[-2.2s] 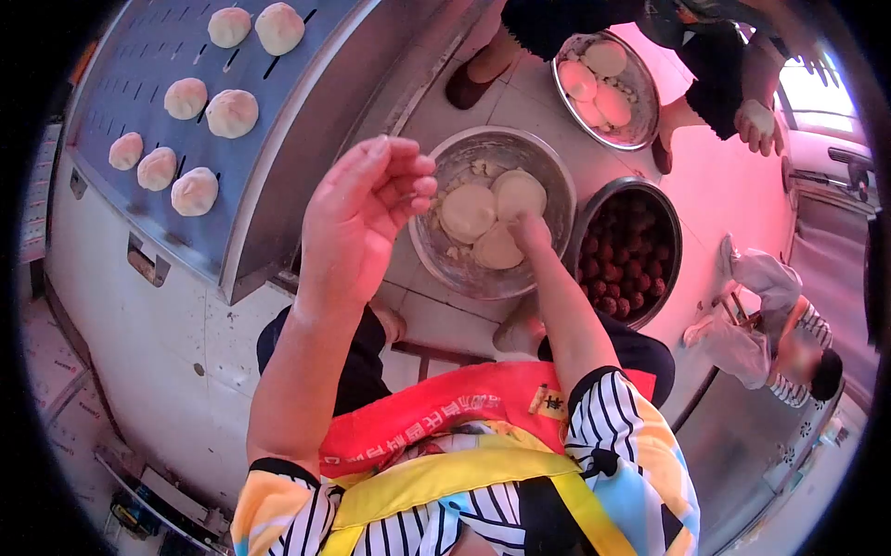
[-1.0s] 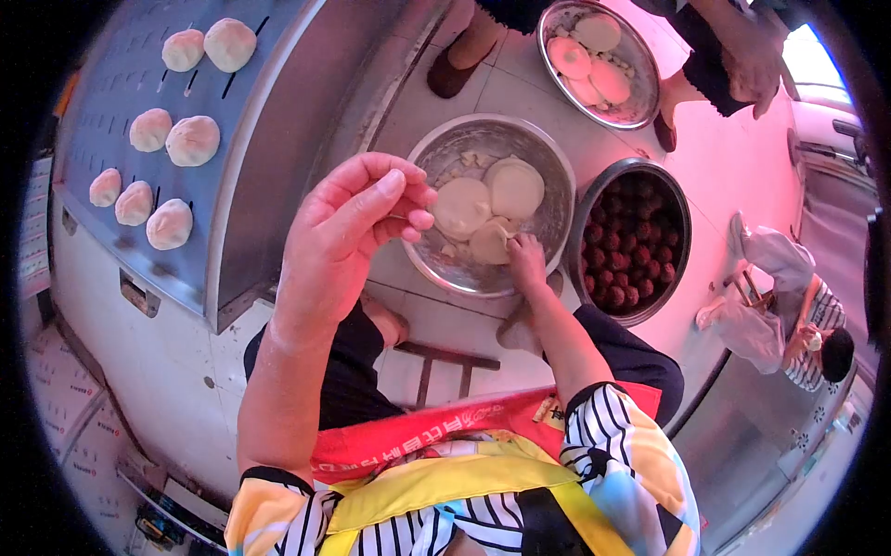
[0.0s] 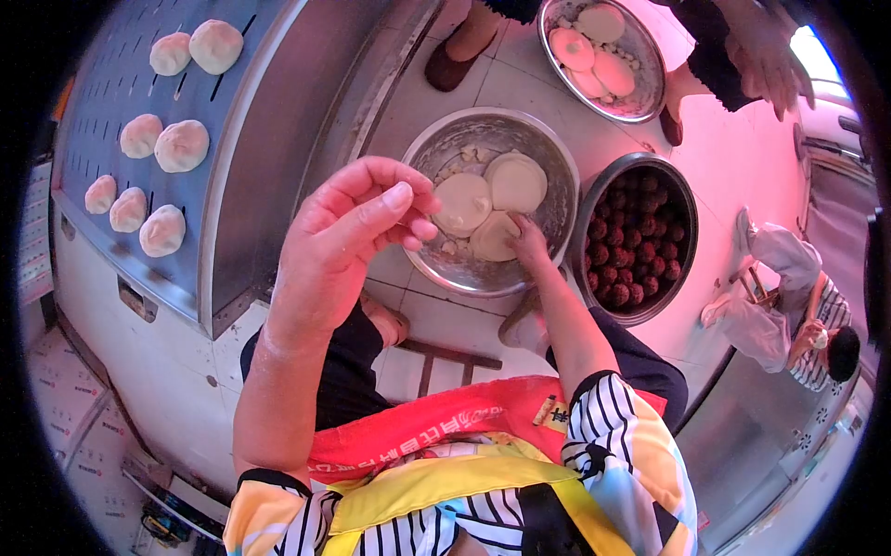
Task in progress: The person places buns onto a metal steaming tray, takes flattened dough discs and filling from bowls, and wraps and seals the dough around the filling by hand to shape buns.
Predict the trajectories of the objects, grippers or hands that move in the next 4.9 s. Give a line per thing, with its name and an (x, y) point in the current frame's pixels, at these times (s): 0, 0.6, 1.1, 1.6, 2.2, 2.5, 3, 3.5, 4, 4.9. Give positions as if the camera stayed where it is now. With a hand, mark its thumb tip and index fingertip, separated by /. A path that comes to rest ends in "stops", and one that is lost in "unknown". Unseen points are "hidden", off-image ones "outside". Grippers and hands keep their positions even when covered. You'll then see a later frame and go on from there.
white dough wrapper (bun): (494, 236) (495, 237) (484, 246) (489, 253) (493, 250) (489, 251) (488, 251) (489, 252) (504, 321) (574, 373)
left hand: (392, 184)/(420, 183) (386, 188)/(414, 186) (397, 202)/(419, 200) (403, 204)/(423, 199) (407, 209)/(427, 204) (404, 223)/(421, 217) (430, 226)/(444, 220) (438, 237)/(437, 237) (444, 218)/(456, 219) (548, 367)/(587, 301)
right hand: (509, 235)/(510, 217) (506, 237)/(509, 224) (472, 262)/(476, 253) (502, 239)/(510, 240) (492, 272)/(492, 262) (484, 250)/(505, 235) (500, 262)/(496, 246) (501, 276)/(491, 270) (518, 307)/(510, 289) (706, 320)/(709, 303)

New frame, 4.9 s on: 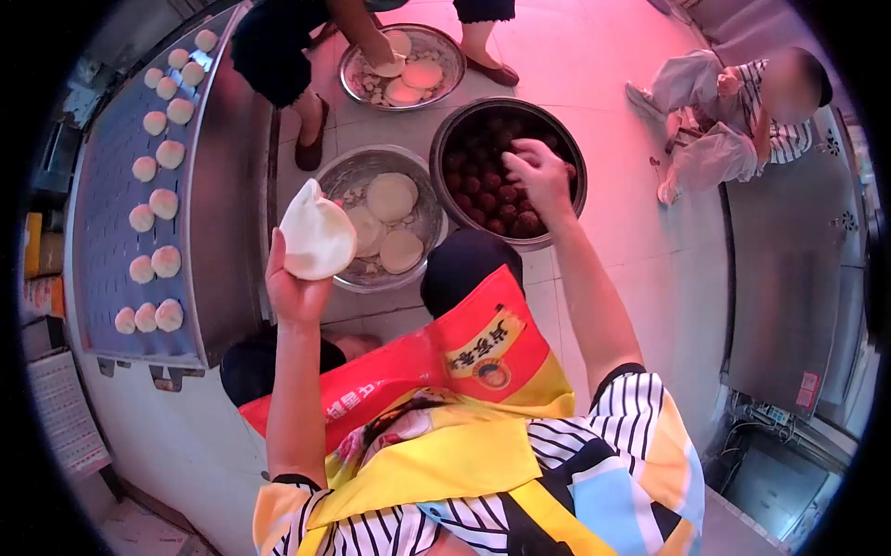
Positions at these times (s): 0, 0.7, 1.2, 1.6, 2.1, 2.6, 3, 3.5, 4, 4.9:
white dough wrapper (bun): (317, 236) (365, 204) (325, 260) (305, 332) (318, 353) (319, 356) (316, 357) (320, 354) (326, 347) (316, 333)
dark red filling ball: hidden hidden (335, 246) (277, 327) (301, 334) (305, 335) (308, 335) (316, 333) (327, 330) (317, 327)
left hand: (274, 230)/(306, 199) (328, 198)/(355, 189) (293, 248)/(332, 219) (270, 341)/(280, 295) (301, 342)/(305, 305) (298, 337)/(297, 303) (300, 340)/(299, 304) (307, 333)/(308, 301) (314, 320)/(317, 296) (307, 326)/(312, 299)
right hand: (508, 157)/(514, 146) (520, 218)/(521, 201) (348, 263)/(339, 224) (319, 265)/(325, 267) (310, 296)/(317, 294) (310, 303)/(317, 296) (310, 315)/(314, 306) (316, 320)/(319, 311) (328, 322)/(326, 313) (330, 325)/(329, 315)

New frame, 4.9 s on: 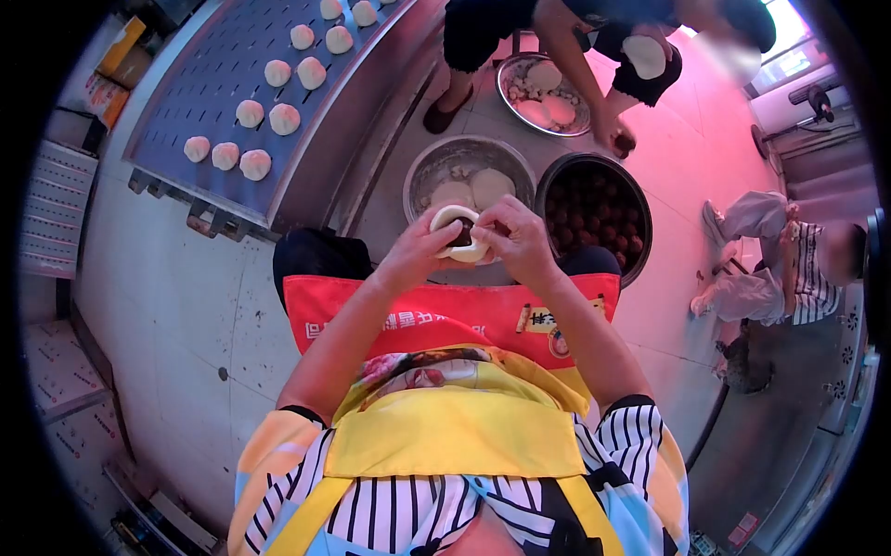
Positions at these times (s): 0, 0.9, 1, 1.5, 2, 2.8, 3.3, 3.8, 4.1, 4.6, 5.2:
white dough wrapper (bun): (458, 236) (462, 224) (465, 225) (461, 241) (460, 240) (452, 251) (457, 233) (445, 252) (451, 236) (459, 234) (468, 236)
dark red filling ball: (461, 232) (464, 214) (468, 214) (459, 230) hidden hidden hidden hidden hidden hidden hidden
left hand: (458, 225)/(468, 209) (457, 213)/(461, 201) (458, 213)/(465, 199) (457, 224)/(472, 213) (452, 212)/(463, 214) (437, 195)/(479, 228) (421, 201)/(470, 206) (449, 194)/(467, 236) (429, 193)/(467, 220) (437, 197)/(470, 209) (442, 189)/(483, 216)
right hand: (478, 236)/(481, 227) (474, 226)/(483, 208) (482, 229)/(488, 211) (477, 235)/(475, 224) (478, 229)/(483, 223) (464, 244)/(466, 235) (470, 224)/(475, 221) (457, 249)/(462, 236) (464, 216)/(478, 204) (444, 233)/(451, 206) (453, 234)/(448, 212)

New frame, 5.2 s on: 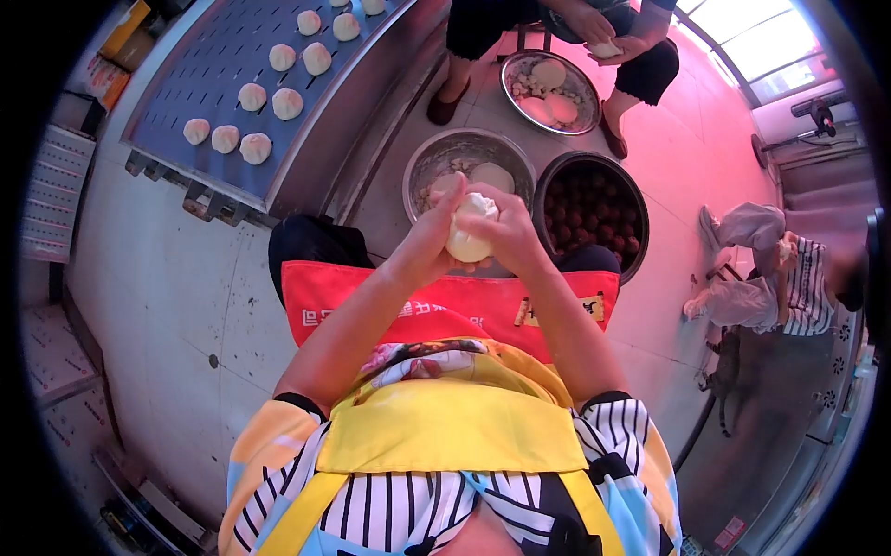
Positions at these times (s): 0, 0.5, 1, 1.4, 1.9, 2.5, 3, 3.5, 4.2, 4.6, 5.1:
white dough wrapper (bun): (472, 228) (461, 225) (462, 228) (466, 229) (473, 227) (471, 229) (463, 220) (467, 214) (448, 208) (444, 173) (441, 166)
left hand: (448, 179)/(488, 208) (442, 179)/(482, 204) (439, 183)/(476, 198) (446, 188)/(478, 204) (450, 188)/(484, 198) (449, 191)/(480, 198) (442, 181)/(475, 193) (443, 182)/(475, 187) (410, 162)/(457, 173) (446, 182)/(430, 147) (446, 188)/(436, 144)
right hand: (457, 225)/(453, 203) (443, 220)/(444, 192) (438, 230)/(444, 192) (442, 223)/(443, 198) (451, 219)/(447, 199) (447, 216)/(441, 204) (444, 211)/(440, 193) (450, 202)/(451, 184) (464, 210)/(469, 192) (477, 163)/(482, 159) (472, 155)/(472, 171)

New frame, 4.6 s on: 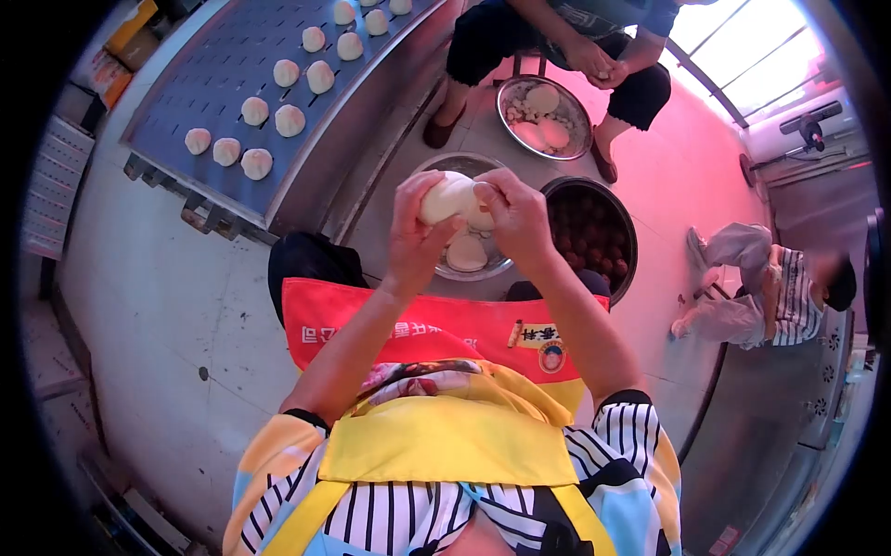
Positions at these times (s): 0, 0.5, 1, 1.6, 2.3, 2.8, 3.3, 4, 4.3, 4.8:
white dough wrapper (bun): (447, 200) (444, 193) (446, 210) (488, 203) (484, 220) (478, 227) (468, 232) (458, 226) stops
left hand: (449, 209)/(435, 175) (449, 215)/(442, 173) (409, 190)/(445, 191) (448, 178)/(499, 195) (444, 181)/(495, 204) (442, 184)/(491, 210) (426, 185)/(483, 219) (416, 184)/(468, 202) (422, 185)/(474, 206) (416, 185)/(472, 210)
right hand: (478, 191)/(483, 188) (473, 184)/(472, 199) (489, 198)/(486, 182) (456, 232)/(487, 183) (452, 248)/(479, 198) (448, 241)/(469, 200) (450, 248)/(460, 191) (431, 256)/(453, 198) (426, 253)/(453, 199) (432, 248)/(446, 193)

